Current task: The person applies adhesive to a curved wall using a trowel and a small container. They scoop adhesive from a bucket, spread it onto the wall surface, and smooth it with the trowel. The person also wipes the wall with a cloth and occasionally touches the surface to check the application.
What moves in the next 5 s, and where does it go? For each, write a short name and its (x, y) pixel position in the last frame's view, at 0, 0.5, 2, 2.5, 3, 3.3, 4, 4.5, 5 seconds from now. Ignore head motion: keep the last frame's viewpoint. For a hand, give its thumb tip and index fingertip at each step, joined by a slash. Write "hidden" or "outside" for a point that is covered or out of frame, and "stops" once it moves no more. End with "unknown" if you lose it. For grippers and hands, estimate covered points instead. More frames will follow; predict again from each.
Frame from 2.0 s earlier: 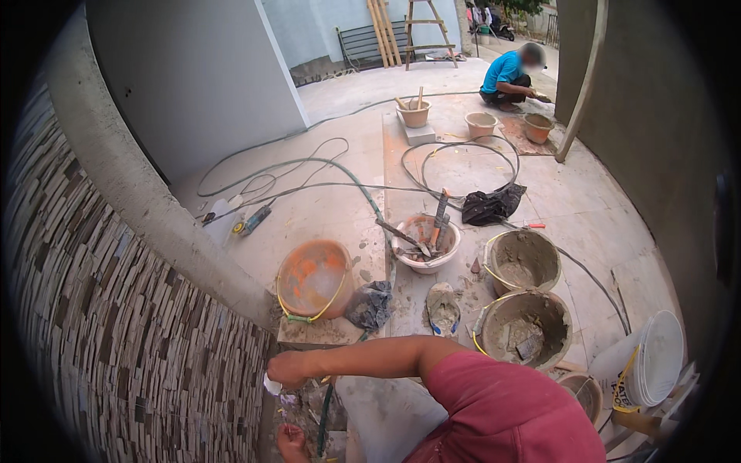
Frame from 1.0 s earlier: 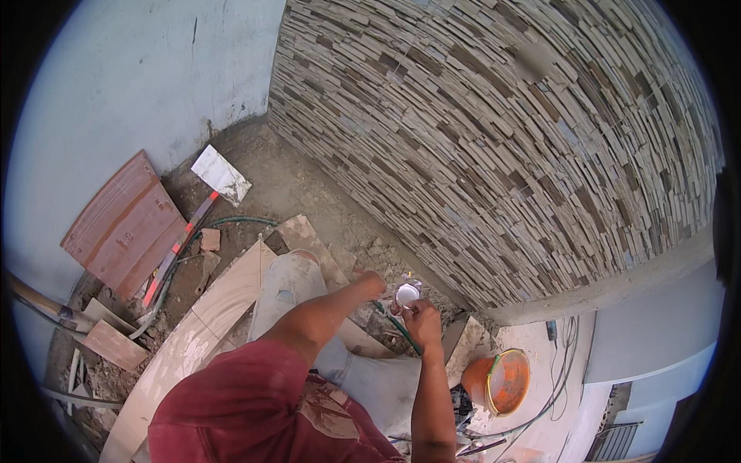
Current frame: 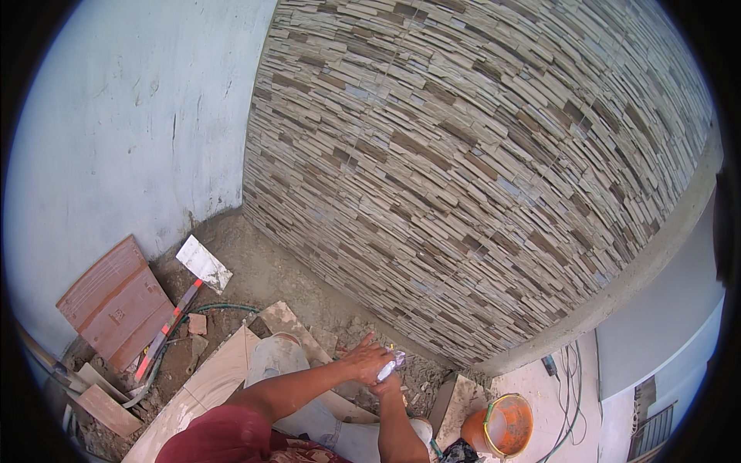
small plastic cup with pink printed label: (386, 372) (385, 368) (391, 367) (410, 397) (433, 235) (456, 361) (541, 420) (491, 434) (491, 434)
left hand: (377, 381)/(392, 359) (379, 378)/(393, 357) (380, 353)/(380, 358) (369, 368)/(364, 374) (356, 360)/(341, 352) (364, 355)/(361, 360) (320, 296)/(316, 296) (139, 310)/(135, 315) (135, 312)/(131, 314)
right hand: (386, 362)/(380, 357) (379, 351)/(373, 347) (395, 377)/(399, 370) (406, 394)/(415, 387) (426, 219)/(440, 217) (457, 354)/(468, 353) (546, 416)/(546, 423) (492, 427)/(496, 433) (495, 433)/(497, 436)

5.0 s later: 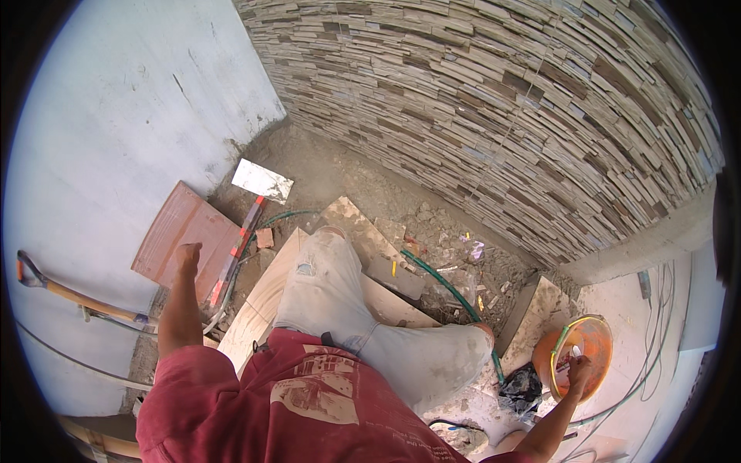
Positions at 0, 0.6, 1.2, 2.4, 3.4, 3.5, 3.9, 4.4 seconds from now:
small plastic cup with pink printed label: (568, 360) (530, 253) (568, 237) (575, 340) (578, 418) (574, 413) (593, 361) (596, 355)
left hand: (202, 243)/(200, 246) (255, 235)/(251, 233) (218, 303)/(217, 302) (414, 132)/(399, 130) (386, 101)/(364, 106) (416, 110)/(387, 112) (401, 105)/(375, 106) (430, 124)/(400, 117)
right hand: (573, 360)/(574, 364) (550, 259)/(559, 253) (572, 238)/(582, 236) (575, 351)/(582, 350) (583, 422)/(587, 419) (578, 414)/(582, 412) (592, 374)/(599, 374) (600, 363)/(608, 363)

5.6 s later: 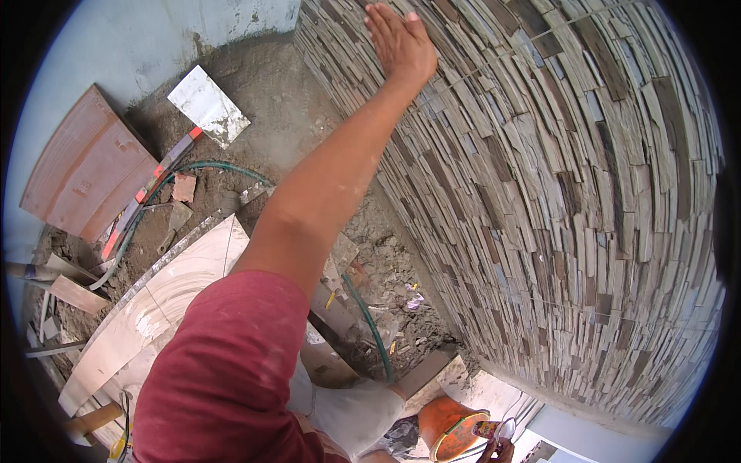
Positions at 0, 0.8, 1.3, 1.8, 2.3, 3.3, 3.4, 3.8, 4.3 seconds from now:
small plastic cup with pink printed label: (496, 429) (502, 429) (496, 427) (481, 459) (494, 432) (484, 423) (488, 413) (494, 364) (469, 363)
left hand: (416, 16)/(377, 4) (506, 112)/(462, 75) (505, 125)/(467, 81) (489, 97)/(443, 48) (620, 95)/(624, 25) outside (363, 6)/(336, 28) outside (407, 176)/(397, 190)
right hand: (495, 439)/(500, 438) (500, 440)/(508, 437) (495, 435)/(501, 435) outside (488, 445)/(493, 442) (482, 420)/(488, 419) (482, 416)/(487, 414) (492, 375)/(500, 374) (469, 375)/(478, 372)

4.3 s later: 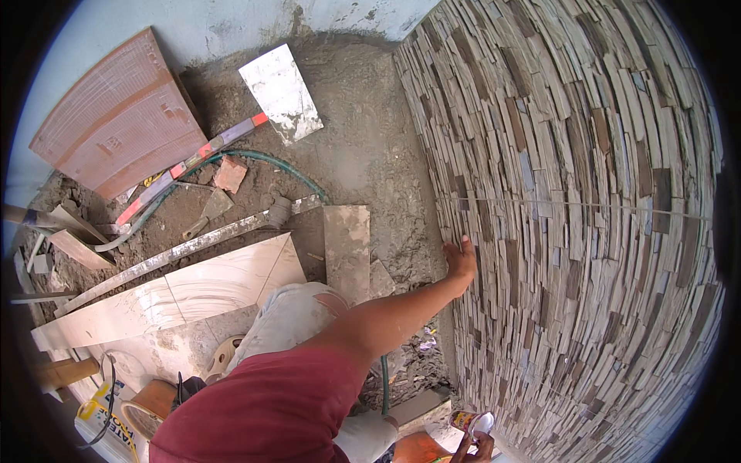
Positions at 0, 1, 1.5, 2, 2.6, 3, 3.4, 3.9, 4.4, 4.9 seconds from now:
small plastic cup with pink printed label: (471, 422) outside outside (398, 442) outside hidden outside (494, 442) (467, 443) hidden
left hand: (464, 233)/(446, 238) (582, 350)/(562, 307) unknown
right hand: (469, 433)/(477, 431) outside outside (410, 438)/(415, 438) outside unknown

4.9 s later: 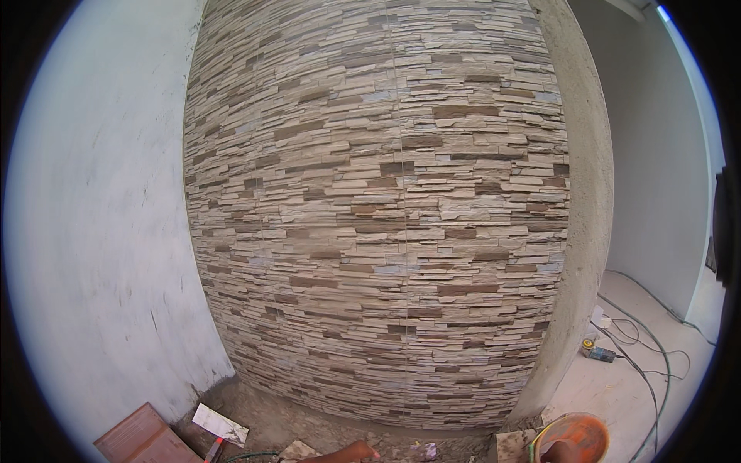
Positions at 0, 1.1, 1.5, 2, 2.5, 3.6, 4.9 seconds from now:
small plastic cup with pink printed label: hidden (468, 431) (388, 441) (390, 446) (397, 447) (393, 453) (423, 362)
left hand: (375, 445)/(374, 452) (414, 444)/(415, 432) (387, 449)/(386, 433) (381, 454)/(383, 437) (380, 453)/(388, 435) outside/(378, 444) (208, 429)/(200, 420)
right hand: (547, 448)/(557, 445) (475, 432)/(482, 427) (396, 448)/(396, 441) (390, 437)/(379, 440) (397, 435)/(386, 434) (399, 459)/(402, 452) (405, 350)/(416, 339)

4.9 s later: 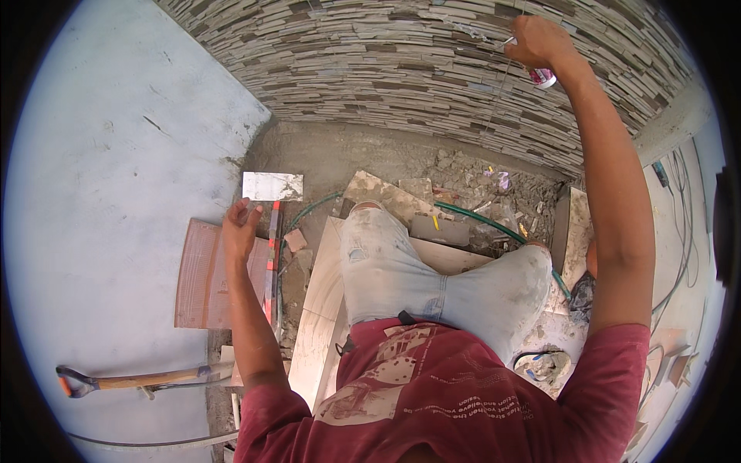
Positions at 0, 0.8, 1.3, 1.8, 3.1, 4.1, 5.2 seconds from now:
small plastic cup with pink printed label: (535, 69) (607, 262) (599, 255) (621, 224) (580, 122) (646, 185) (603, 244)
left hand: (257, 209)/(245, 202) (226, 246)/(221, 245) (249, 79)/(237, 62) unknown
right hand: (512, 47)/(524, 37) (606, 258)/(614, 257) (603, 252)/(603, 252) (619, 231)/(622, 226) (578, 127)/(581, 115) (645, 170)/(653, 163) (605, 252)/(607, 249)

